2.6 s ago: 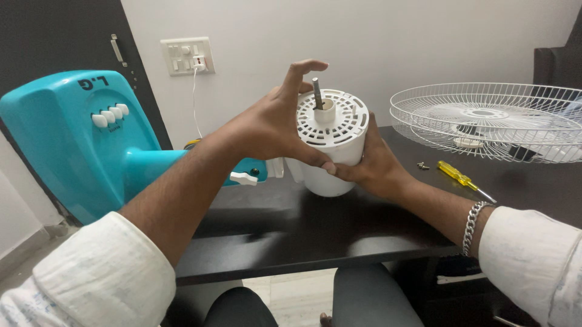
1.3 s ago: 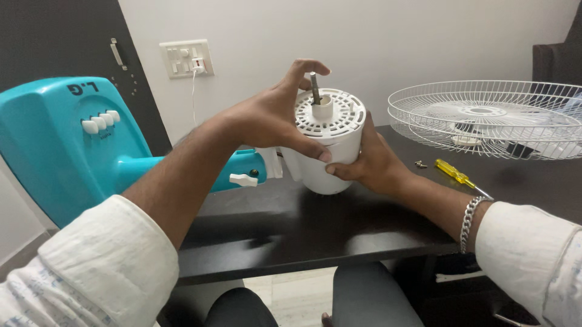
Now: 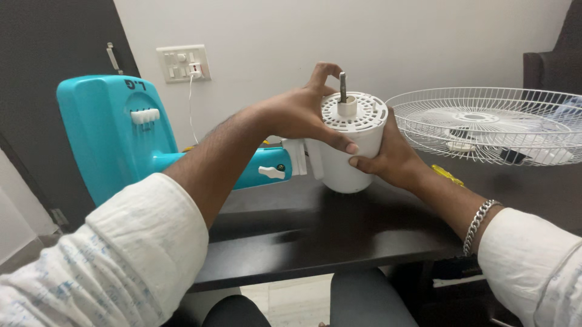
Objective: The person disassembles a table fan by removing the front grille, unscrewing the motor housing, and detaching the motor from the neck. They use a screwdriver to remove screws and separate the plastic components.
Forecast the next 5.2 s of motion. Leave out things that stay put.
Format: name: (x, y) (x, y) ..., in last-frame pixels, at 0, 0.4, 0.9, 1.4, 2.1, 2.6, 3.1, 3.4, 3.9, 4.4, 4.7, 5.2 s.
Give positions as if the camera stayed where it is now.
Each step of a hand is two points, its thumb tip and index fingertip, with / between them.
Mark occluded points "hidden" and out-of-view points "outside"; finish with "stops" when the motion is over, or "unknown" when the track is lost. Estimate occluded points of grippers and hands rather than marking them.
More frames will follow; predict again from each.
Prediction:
teal table fan with white motor housing: (168, 163) (178, 168) (193, 172) (188, 173) (195, 172) (169, 164) (204, 170) (210, 171) (164, 164) (236, 168) (242, 174) (176, 172)
white perforated motor cover: (353, 113) (358, 118) (358, 124) (353, 120) (357, 123) (352, 119) (358, 122) (358, 119) (352, 115) (347, 115) (350, 122) (352, 129)
left hand: (351, 150)/(334, 66) (355, 160)/(343, 66) (352, 177)/(352, 69) (349, 166)/(346, 70) (361, 165)/(345, 77) (337, 160)/(344, 73) (369, 163)/(333, 86) (374, 152)/(327, 91) (351, 158)/(345, 65) (314, 158)/(322, 83) (321, 154)/(314, 74) (322, 165)/(307, 113)
right hand: (350, 161)/(368, 108) (352, 170)/(371, 108) (342, 177)/(367, 104) (343, 177)/(363, 103) (343, 177)/(367, 107) (341, 181)/(366, 103) (341, 172)/(353, 119) (343, 169)/(347, 129) (339, 177)/(368, 107) (338, 172)/(372, 104) (343, 171)/(384, 92) (344, 179)/(386, 94)

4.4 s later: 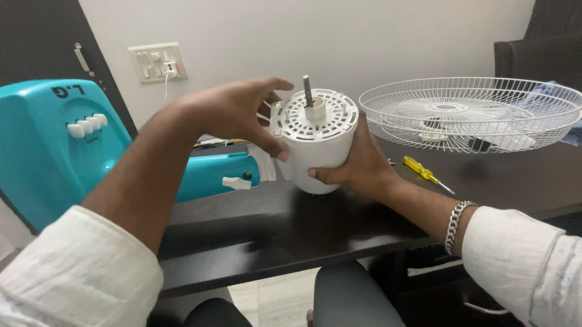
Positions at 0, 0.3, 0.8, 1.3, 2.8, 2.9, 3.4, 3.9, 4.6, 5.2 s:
teal table fan with white motor housing: (205, 175) (209, 182) (137, 184) (165, 179) (168, 167) stops
white perforated motor cover: (317, 115) (320, 123) (323, 129) (330, 133) (317, 136) (328, 142) (324, 141) (320, 138) (320, 139) (322, 143)
left hand: (284, 162)/(291, 82) (290, 158)/(281, 74) (294, 168)/(277, 115) (301, 167)/(289, 113) (306, 185)/(292, 124) (298, 187)/(291, 126) (298, 189)/(284, 142) (296, 189)/(290, 144) (295, 191)/(296, 132) (296, 191)/(299, 138)
right hand: (312, 174)/(344, 103) (317, 173)/(354, 90) (319, 180)/(356, 92) (328, 183)/(361, 92) (324, 180)/(298, 103) (309, 141)/(293, 104) (266, 136)/(294, 123) (269, 142)/(287, 130) (250, 123)/(287, 119) (247, 117)/(289, 114)

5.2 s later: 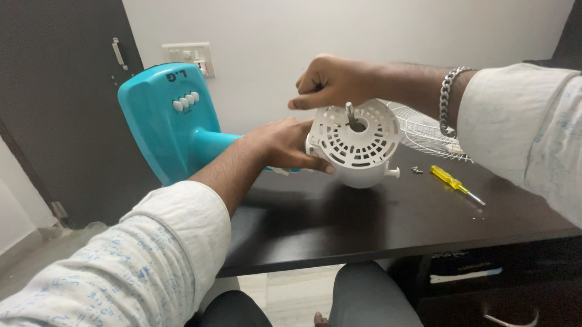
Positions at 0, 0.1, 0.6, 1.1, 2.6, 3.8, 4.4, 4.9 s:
teal table fan with white motor housing: (216, 145) (214, 146) (216, 146) (222, 135) (282, 151) (264, 158) (254, 141) (246, 145)
white perforated motor cover: (356, 134) (354, 133) (353, 140) (342, 126) (361, 130) (355, 138) (355, 140) (359, 134)
left hand: (330, 176)/(333, 130) (329, 177)/(329, 132) (324, 177)/(332, 127) (320, 166)/(322, 134) (337, 174)/(386, 87) (346, 163)/(326, 79) (355, 185)/(343, 97) (361, 195)/(352, 89)
right hand: (291, 106)/(329, 106) (293, 101)/(326, 108) (339, 44)/(341, 50) (374, 188)/(373, 107) (350, 178)/(382, 105) (352, 184)/(382, 114) stops

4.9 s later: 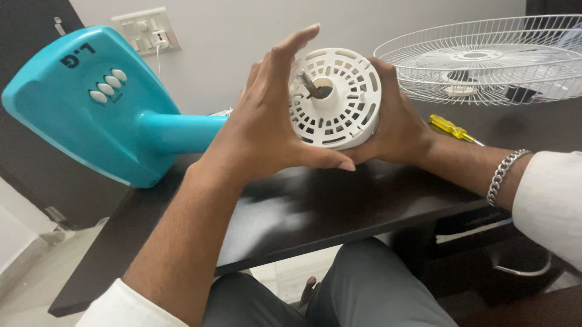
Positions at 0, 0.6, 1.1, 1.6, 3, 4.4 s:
teal table fan with white motor housing: (193, 134) (195, 132) (193, 132) (187, 134) (177, 131) (173, 131)
white perforated motor cover: (331, 98) (329, 92) (325, 88) (332, 75) stops
left hand: (345, 173)/(310, 36) (358, 147)/(292, 58) (353, 137)/(283, 57) (359, 114)/(297, 8) (344, 125)/(333, 49) (340, 130)/(325, 42)
right hand: (336, 158)/(361, 60) (337, 151)/(360, 61) (334, 143)/(353, 56) (339, 134)/(361, 55) (339, 128)/(369, 50) (337, 133)/(369, 49)

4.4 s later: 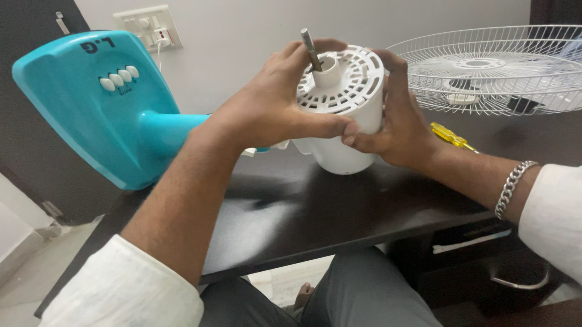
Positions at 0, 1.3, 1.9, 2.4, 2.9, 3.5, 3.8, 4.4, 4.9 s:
teal table fan with white motor housing: (177, 129) (217, 154) (211, 155) (165, 151) (214, 156) (214, 157) (150, 156) (144, 158) (132, 162)
white perforated motor cover: (336, 80) (328, 96) (332, 96) (340, 89) (338, 84) (333, 83) (343, 91) (342, 97) (342, 96)
left hand: (345, 133)/(333, 45) (285, 141)/(270, 48) (290, 146)/(281, 42) (324, 137)/(267, 52) (306, 123)/(270, 17) (311, 143)/(292, 20) (352, 158)/(331, 41) (341, 167)/(332, 48) (341, 165)/(334, 47)
right hand: (341, 137)/(377, 54) (334, 158)/(361, 65) (342, 156)/(352, 74) (344, 147)/(356, 83) (350, 152)/(358, 78) (343, 142)/(356, 71) (341, 157)/(363, 57) (334, 160)/(381, 63) (331, 164)/(374, 66)

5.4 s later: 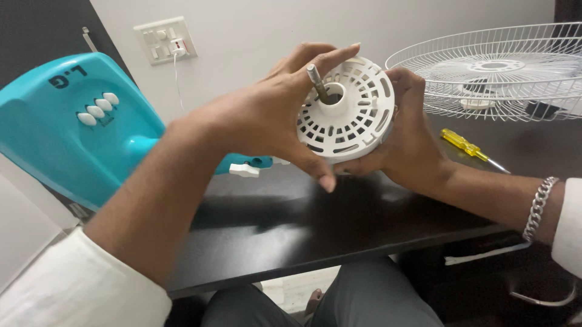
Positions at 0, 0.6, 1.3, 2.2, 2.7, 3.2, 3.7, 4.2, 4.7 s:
teal table fan with white motor housing: (145, 149) (235, 151) (212, 129) (216, 133) (218, 135) (216, 135) (204, 141) (196, 141) (192, 143)
white perforated motor cover: (342, 109) (331, 127) (322, 176) (325, 186) (321, 189) (285, 192) (251, 189) (226, 196) (227, 213)
left hand: (321, 193)/(350, 46) (350, 90)/(337, 81) (332, 160)/(340, 138) (351, 167)/(348, 149) (345, 171)/(342, 135) (298, 200)/(288, 139) (270, 199)/(245, 148) (246, 200)/(226, 148) (223, 216)/(233, 159)
right hand: (334, 166)/(376, 77) (341, 148)/(381, 85) (355, 201)/(352, 148) (370, 160)/(356, 111) (362, 164)/(342, 117) (322, 193)/(320, 133) (284, 212)/(289, 144) (265, 220)/(271, 151) (254, 220)/(248, 163)

